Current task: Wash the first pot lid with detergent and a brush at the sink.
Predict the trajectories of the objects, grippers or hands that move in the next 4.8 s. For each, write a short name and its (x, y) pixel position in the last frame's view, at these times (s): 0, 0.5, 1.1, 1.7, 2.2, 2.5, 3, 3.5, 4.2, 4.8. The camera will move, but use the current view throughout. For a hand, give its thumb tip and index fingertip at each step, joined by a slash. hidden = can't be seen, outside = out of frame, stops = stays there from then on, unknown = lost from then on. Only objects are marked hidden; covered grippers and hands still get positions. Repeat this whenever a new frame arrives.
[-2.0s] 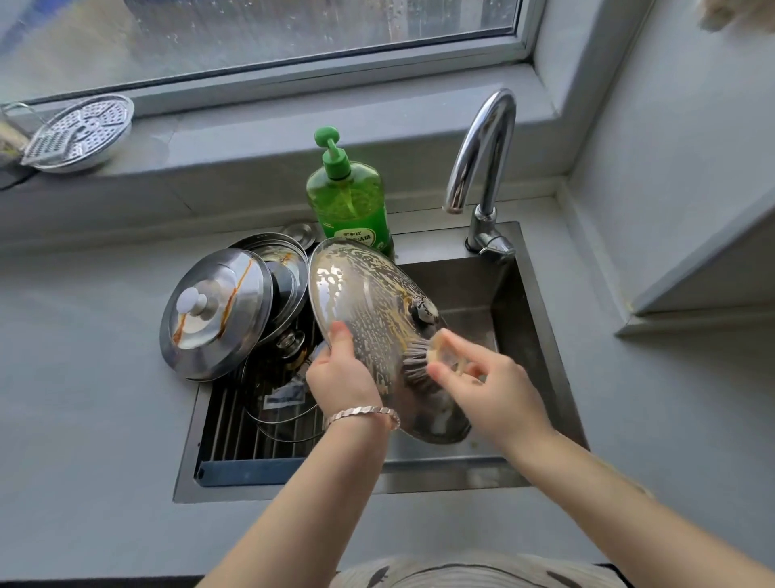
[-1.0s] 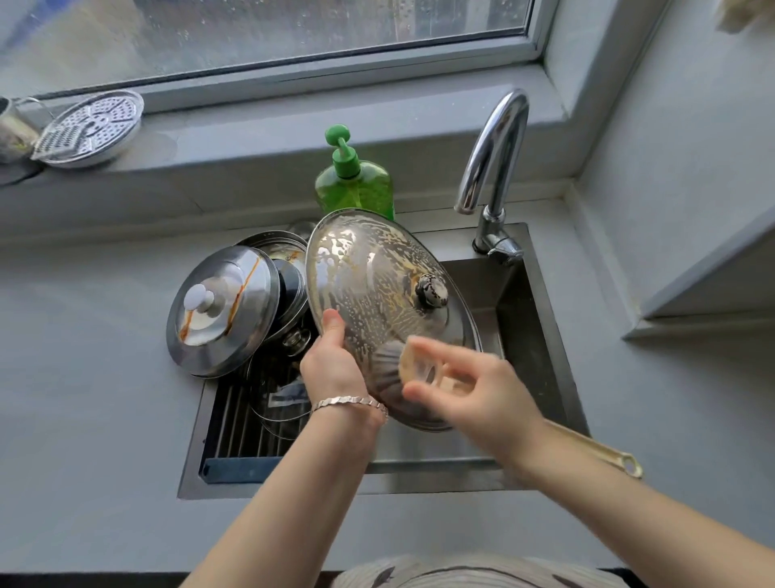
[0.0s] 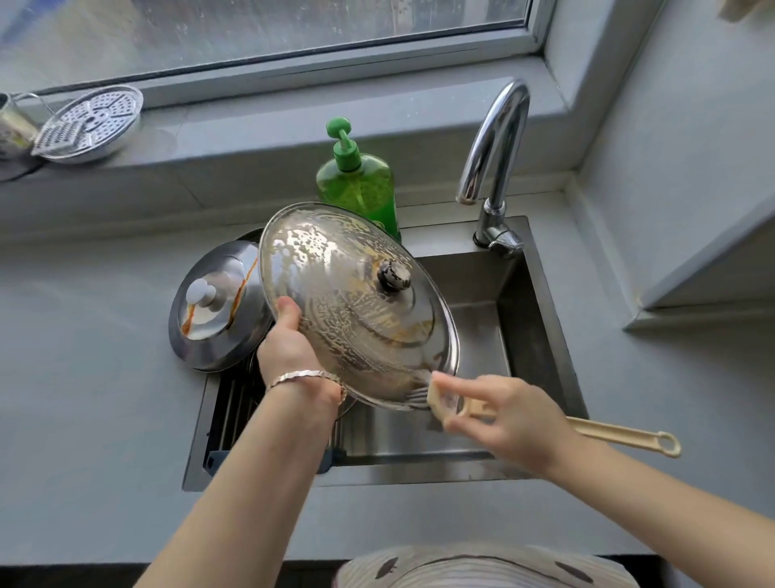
large steel pot lid with black knob: (360, 306) (393, 319) (392, 340) (390, 337) (372, 320) (372, 327) (428, 381) (433, 357) (402, 337) (385, 314)
dish brush with long beige handle: (446, 401) (410, 403) (469, 326) (473, 339) (446, 381) (462, 366) (513, 292) (498, 295) (467, 341) (459, 337)
left hand: (294, 289)/(315, 296) (325, 310)/(347, 322) (317, 320)/(339, 329) (316, 321)/(334, 328) (301, 315)/(315, 318) (299, 323)/(309, 323) (343, 331)/(364, 343) (385, 315)/(410, 324) (347, 324)/(375, 325) (339, 308)/(363, 313)
right hand: (434, 426)/(418, 377) (411, 426)/(388, 366) (460, 334)/(458, 301) (468, 348)/(465, 312) (436, 399)/(436, 351) (454, 383)/(454, 338) (465, 327)/(481, 295) (445, 314)/(469, 317) (455, 327)/(457, 317) (457, 324)/(462, 311)

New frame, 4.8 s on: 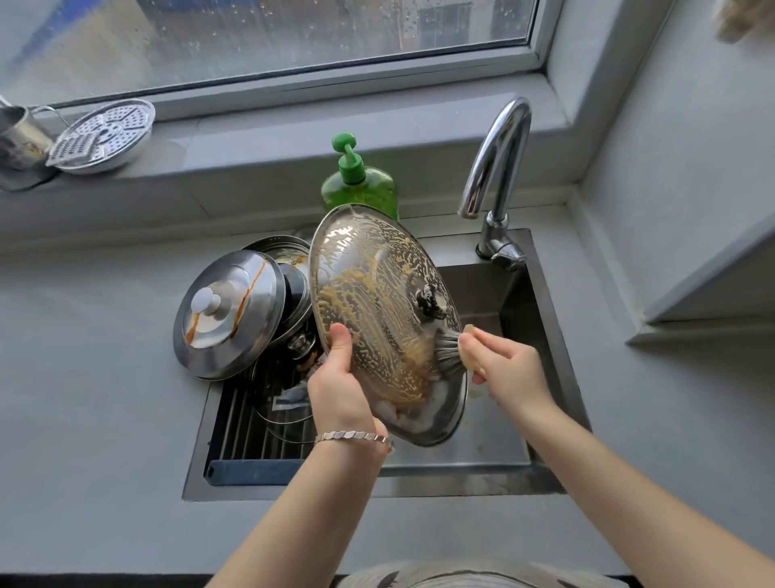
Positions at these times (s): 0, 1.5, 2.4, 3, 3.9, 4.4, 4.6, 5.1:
large steel pot lid with black knob: (387, 325) (379, 323) (377, 326) (391, 341) (357, 321) (378, 333) (369, 338) (422, 370)
dish brush with long beige handle: (460, 349) (407, 400) (458, 365) (469, 324) (478, 351) (497, 299) (482, 338) (542, 337)
left hand: (342, 319)/(366, 324) (330, 313)/(363, 322) (309, 321)/(336, 327) (318, 332)/(347, 335) (282, 345)/(307, 334) (286, 341)/(319, 331) (282, 339)/(310, 329) (374, 318)/(388, 352)
right hand: (458, 336)/(464, 323) (395, 418)/(388, 366) (449, 374)/(447, 342) (457, 319)/(456, 299) (465, 355)/(469, 321) (493, 293)/(496, 273) (478, 336)/(480, 313) (537, 327)/(538, 323)

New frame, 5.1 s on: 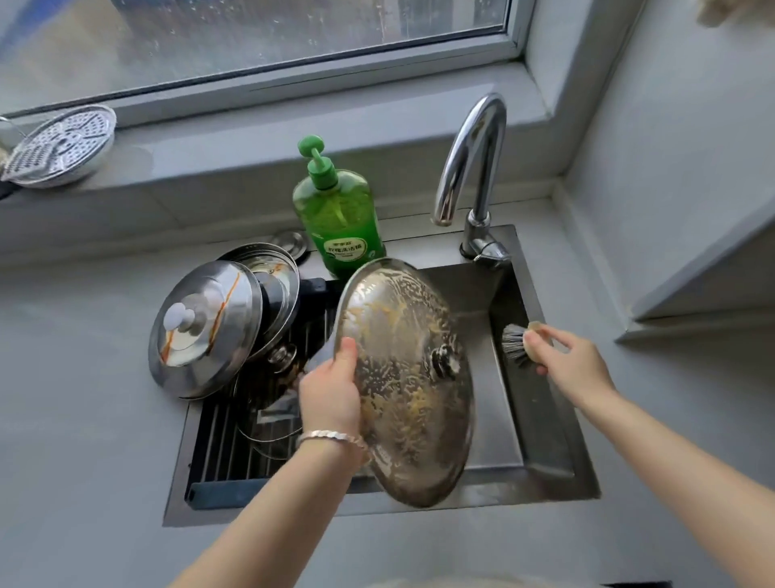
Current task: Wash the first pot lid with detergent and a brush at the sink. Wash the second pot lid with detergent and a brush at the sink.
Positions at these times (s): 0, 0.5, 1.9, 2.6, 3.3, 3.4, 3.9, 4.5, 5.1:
large steel pot lid with black knob: (406, 379) (442, 388) (431, 404) stops
steel pot lid with white knob: (205, 329) (205, 329) (205, 329) (205, 329) (205, 329) (205, 329) (156, 333) (220, 317) (392, 377)
dish brush with long beige handle: (527, 342) (505, 324) (361, 229) (344, 209) (368, 284) (374, 300) (386, 321) (419, 324) (422, 350)
left hand: (349, 334)/(365, 369) (388, 354)/(402, 382) (330, 124)/(335, 137) (332, 134)/(335, 159) (266, 339)/(269, 336) (246, 359)/(251, 354) (192, 349)/(194, 360) (206, 316)/(215, 307) (355, 306)/(377, 351)
right hand: (522, 332)/(523, 326) (506, 310)/(507, 307) (368, 201)/(351, 227) (351, 181)/(330, 215) (370, 258)/(377, 294) (374, 273)/(384, 306) (384, 295)/(397, 330) (415, 305)/(413, 323) (407, 360)/(409, 321)

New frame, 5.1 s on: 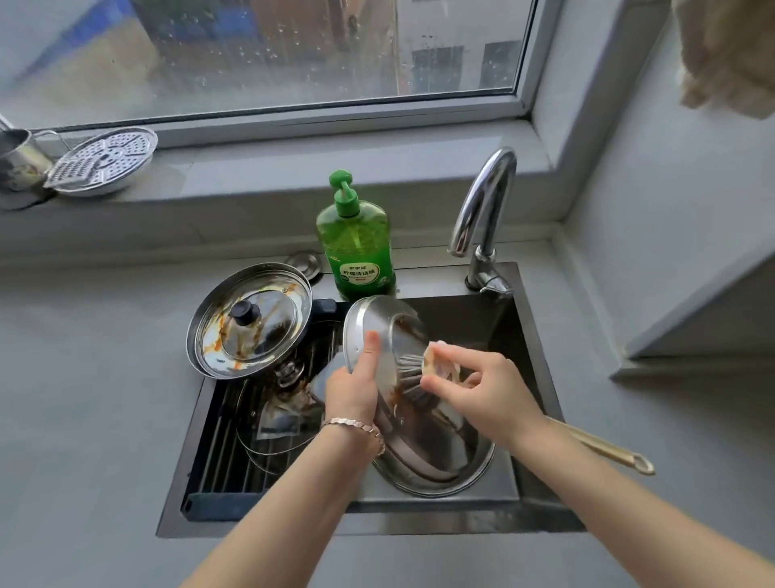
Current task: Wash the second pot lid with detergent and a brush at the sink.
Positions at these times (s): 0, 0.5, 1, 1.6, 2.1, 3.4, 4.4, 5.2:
steel pot lid with white knob: (409, 388) (405, 390) (389, 341) (383, 349) (366, 353) (386, 344) (410, 393) (434, 393)
dish brush with long beige handle: (434, 369) (429, 362) (409, 384) (425, 398) (455, 376) (498, 358) (460, 379) (496, 340)
left hand: (373, 324)/(388, 369) (346, 319)/(371, 369) (321, 292)/(352, 327) (315, 307)/(350, 329) (294, 336)/(324, 346) (300, 336)/(323, 345) (322, 332)/(356, 340) (393, 305)/(417, 326)
right hand: (419, 377)/(422, 341) (419, 361)/(421, 331) (396, 410)/(388, 349) (414, 423)/(403, 366) (438, 387)/(443, 341) (485, 370)/(490, 325) (451, 386)/(447, 349) (452, 354)/(465, 365)

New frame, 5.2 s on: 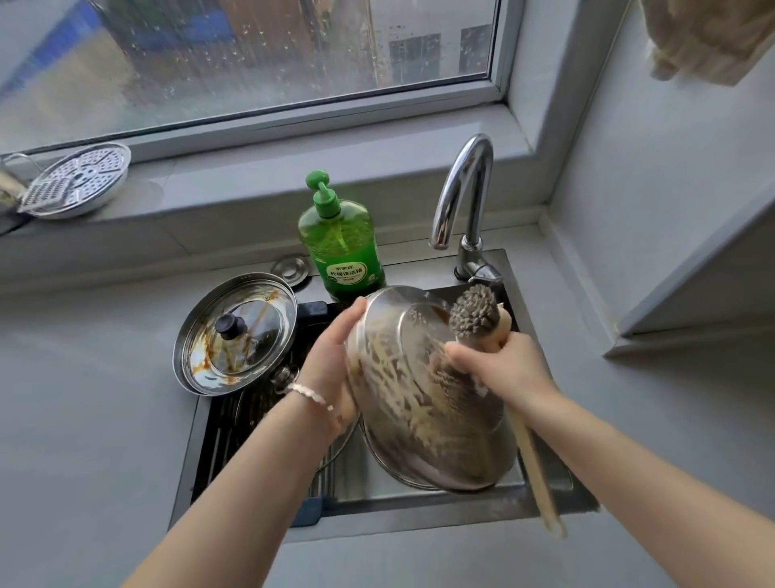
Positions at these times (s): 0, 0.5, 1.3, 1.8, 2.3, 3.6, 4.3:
steel pot lid with white knob: (426, 388) (385, 358) (372, 353) (363, 341) (381, 356) (372, 357) (396, 393)
dish brush with long beige handle: (484, 330) (458, 335) (416, 379) (436, 361) (403, 386) (481, 352) (461, 365)
left hand: (377, 304)/(404, 323) (373, 352)/(383, 349) (366, 344)/(377, 345) (351, 325)/(377, 332) (339, 338)/(393, 352) (335, 345)/(360, 348) (360, 368)/(379, 371)
right hand: (442, 347)/(456, 357) (450, 328)/(462, 296) (409, 395)/(409, 351) (422, 363)/(429, 330) (400, 421)/(387, 372) (472, 356)/(471, 327) (451, 370)/(450, 338)

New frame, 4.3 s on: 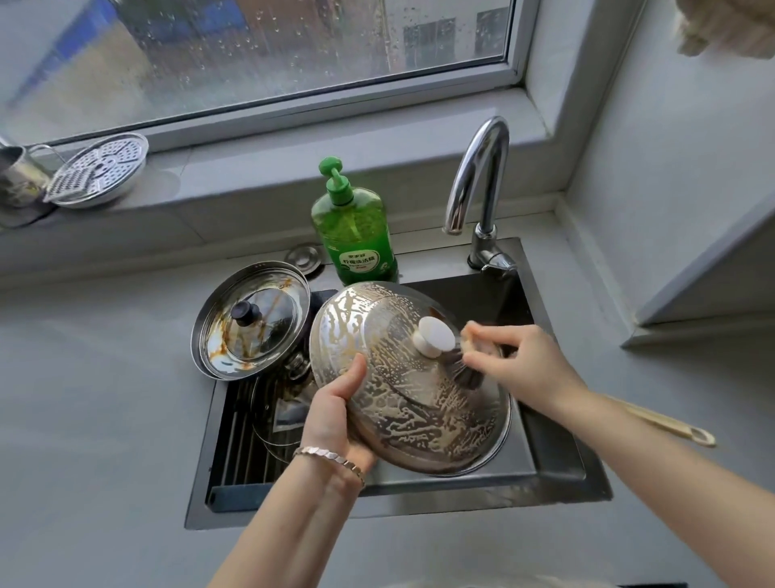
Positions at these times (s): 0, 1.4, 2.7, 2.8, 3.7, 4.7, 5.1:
steel pot lid with white knob: (408, 377) (414, 361) (382, 359) (375, 347) (345, 312) (411, 387) (432, 413)
dish brush with long beige handle: (473, 352) (484, 311) (441, 366) (441, 384) (434, 378) (487, 356) (471, 333)
left hand: (372, 352)/(391, 355) (424, 370)/(417, 352) (387, 372)/(388, 361) (373, 360)/(377, 348) (352, 338)/(347, 330) (374, 415)/(389, 386) (389, 371)/(401, 373)
right hand: (463, 356)/(463, 324) (435, 313)/(455, 316) (431, 374)/(433, 340) (433, 400)/(429, 356) (417, 400)/(417, 354) (477, 361)/(478, 334) (428, 379)/(443, 354)

